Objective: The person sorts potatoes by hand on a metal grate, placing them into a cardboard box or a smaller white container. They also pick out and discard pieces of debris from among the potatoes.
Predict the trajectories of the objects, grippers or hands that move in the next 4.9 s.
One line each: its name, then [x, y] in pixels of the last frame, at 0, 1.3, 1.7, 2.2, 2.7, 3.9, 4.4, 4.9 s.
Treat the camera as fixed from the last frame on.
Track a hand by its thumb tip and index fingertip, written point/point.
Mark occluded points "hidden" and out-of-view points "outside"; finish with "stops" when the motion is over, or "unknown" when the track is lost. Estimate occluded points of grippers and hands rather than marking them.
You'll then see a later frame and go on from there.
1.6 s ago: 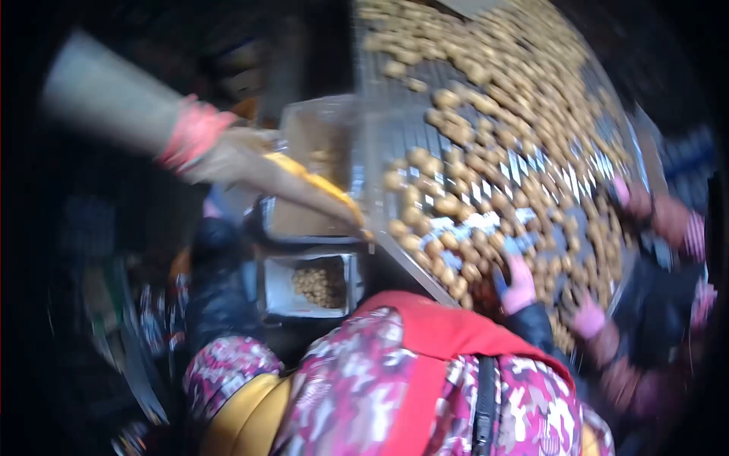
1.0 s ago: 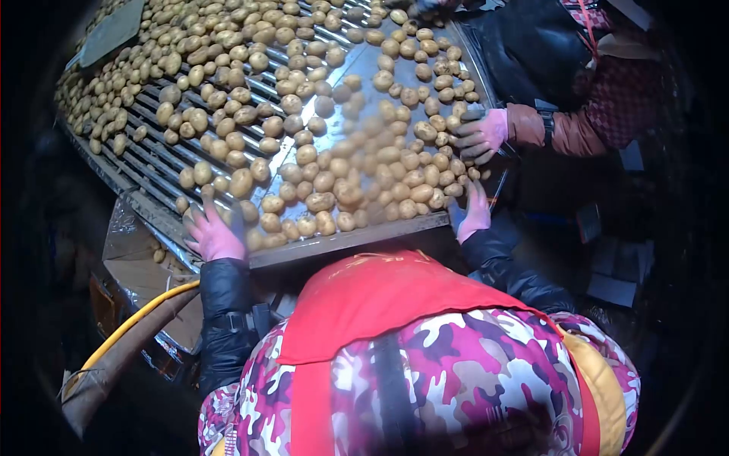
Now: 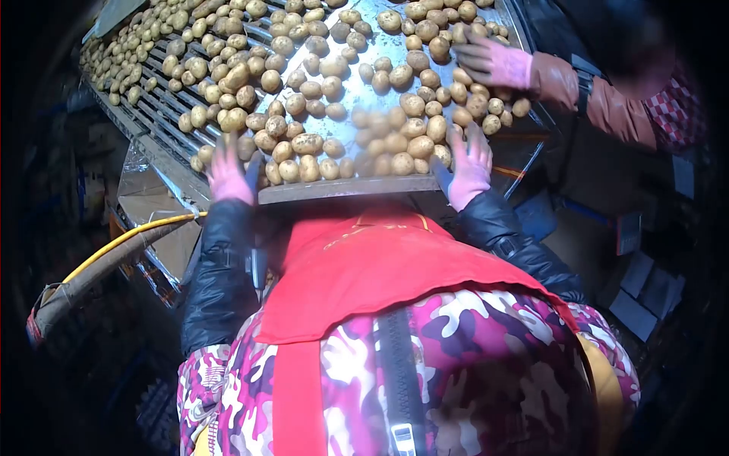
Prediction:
handful of small potatoes: hidden hidden [272, 200] [267, 175] hidden [245, 179] [243, 186] [217, 282]
left hand: [256, 152]/[235, 126] [213, 175]/[220, 160] [261, 172]/[287, 153] [256, 176]/[274, 158] [268, 163]/[284, 147] [244, 184]/[259, 166] [236, 178]/[254, 165] [227, 270]/[221, 268]
right hand: [433, 159]/[452, 126] [412, 162]/[428, 152] [342, 140]/[343, 129] [265, 146]/[277, 136] [327, 114]/[303, 90] [204, 95]/[203, 87] [216, 115]/[213, 103] [238, 105]/[241, 113]

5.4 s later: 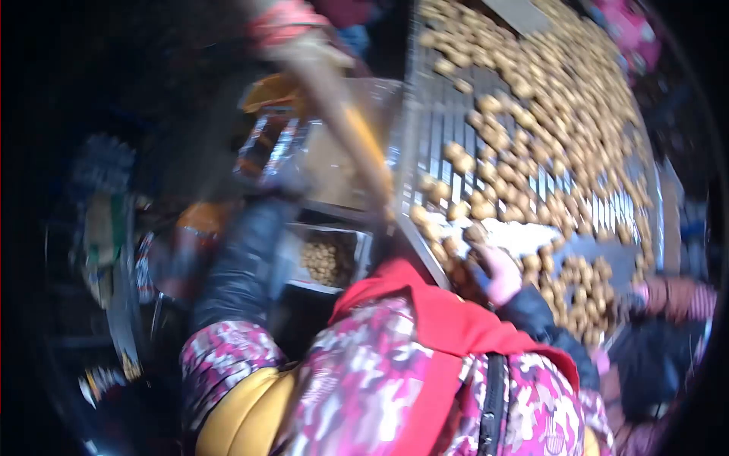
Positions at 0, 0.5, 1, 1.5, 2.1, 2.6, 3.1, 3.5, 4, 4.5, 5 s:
left hand: [331, 194]/[339, 191] [461, 213]/[460, 194] [484, 189]/[478, 165] [493, 199]/[494, 185] [523, 213]/[536, 197] [508, 248]/[518, 220] [504, 261]/[509, 228] [531, 189]/[540, 160] [563, 120]/[570, 100] [574, 125]/[573, 109] [560, 162]/[562, 150]
right hand: [470, 268]/[469, 250] [538, 267]/[552, 247] [521, 237]/[529, 219] [526, 268]/[533, 253] [519, 250]/[529, 232] [518, 231]/[516, 225] [509, 244]/[506, 239] [584, 212]/[584, 210] [578, 128]/[589, 117] [569, 131]/[579, 113] [562, 163]/[572, 146]

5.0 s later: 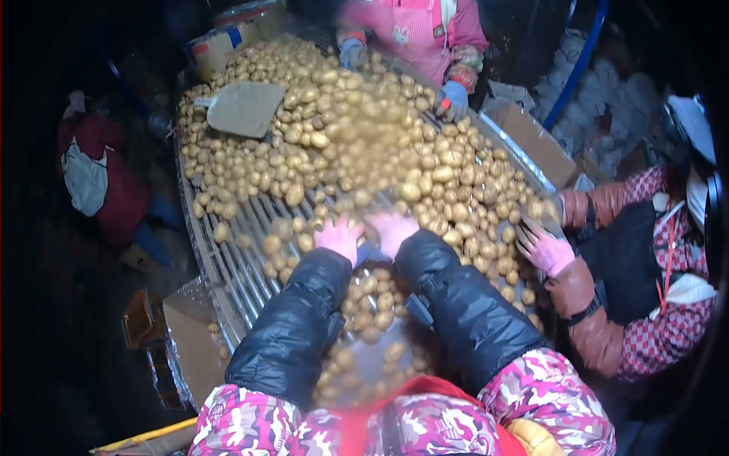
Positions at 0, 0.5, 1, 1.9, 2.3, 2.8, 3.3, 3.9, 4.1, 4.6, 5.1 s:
oval tan potato: hidden hidden hidden [327, 355] [327, 398] [329, 396] [330, 398] [292, 440] hidden hidden hidden
greenish potato: hidden hidden hidden hidden hidden [403, 272] [360, 343] [294, 423] [213, 420] [177, 407] [217, 433]
left hand: [365, 245]/[360, 229] [381, 335]/[380, 309] [334, 362]/[333, 342] [317, 349]/[331, 329] [321, 380]/[338, 382] [320, 371]/[342, 380] [294, 382]/[335, 367] [285, 423]/[300, 422] [204, 408]/[213, 403] [175, 407]/[166, 392] [226, 435]/[212, 429]
right hand: [364, 251]/[367, 218] [392, 332]/[388, 302] [411, 247]/[419, 234] [344, 270]/[337, 247] [354, 248]/[350, 231] [398, 284]/[395, 268] [357, 356]/[356, 334] [348, 392]/[337, 372] [363, 381]/[357, 369] [367, 386]/[361, 375] [368, 389]/[362, 377]

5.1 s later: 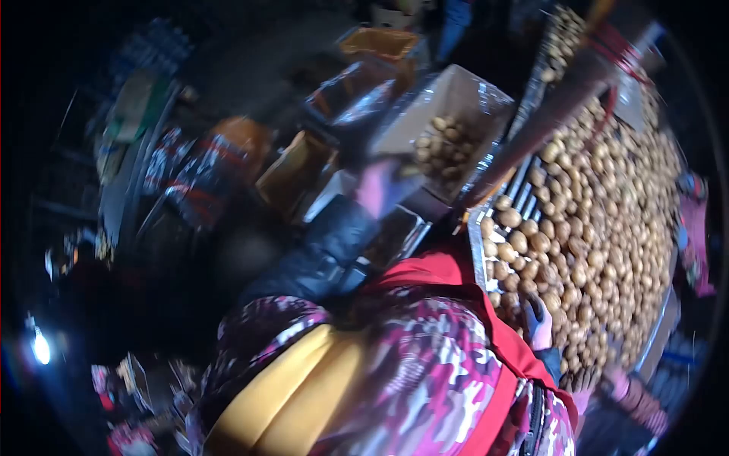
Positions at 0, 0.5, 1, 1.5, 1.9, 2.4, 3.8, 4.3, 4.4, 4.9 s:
clump of plant debris: hidden hidden [638, 195] [638, 195] [638, 195] [638, 195] hidden [550, 414] [504, 435] hidden
left hand: [415, 183]/[410, 162] [298, 160]/[282, 149] [500, 273]/[519, 261] [509, 255]/[528, 242] [511, 254]/[528, 240] [516, 251]/[526, 239] [512, 250]/[525, 239] [510, 255]/[528, 242] stops
right hand: [524, 304]/[524, 292] [516, 303]/[519, 289] [538, 322]/[544, 311] [586, 282]/[598, 279] [591, 270]/[593, 268] [604, 222]/[602, 222] [597, 169]/[594, 167] [556, 402]/[558, 398] [507, 427]/[507, 427] [524, 406]/[529, 406]

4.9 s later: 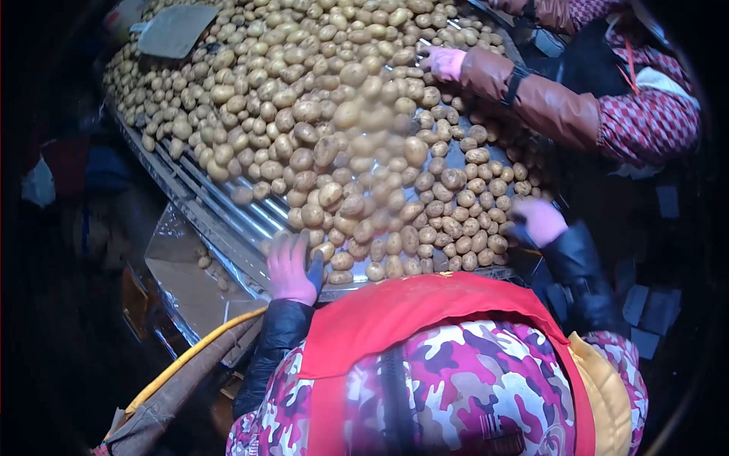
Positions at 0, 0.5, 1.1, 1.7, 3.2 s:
left hand: [318, 256]/[305, 233] [315, 256]/[304, 233] [315, 255]/[304, 233] [316, 256]/[304, 234] [289, 184]/[274, 170]
right hand: [509, 235]/[512, 224] [394, 175]/[388, 167] [409, 134]/[415, 134] [412, 143]/[414, 133] [354, 132]/[337, 120]

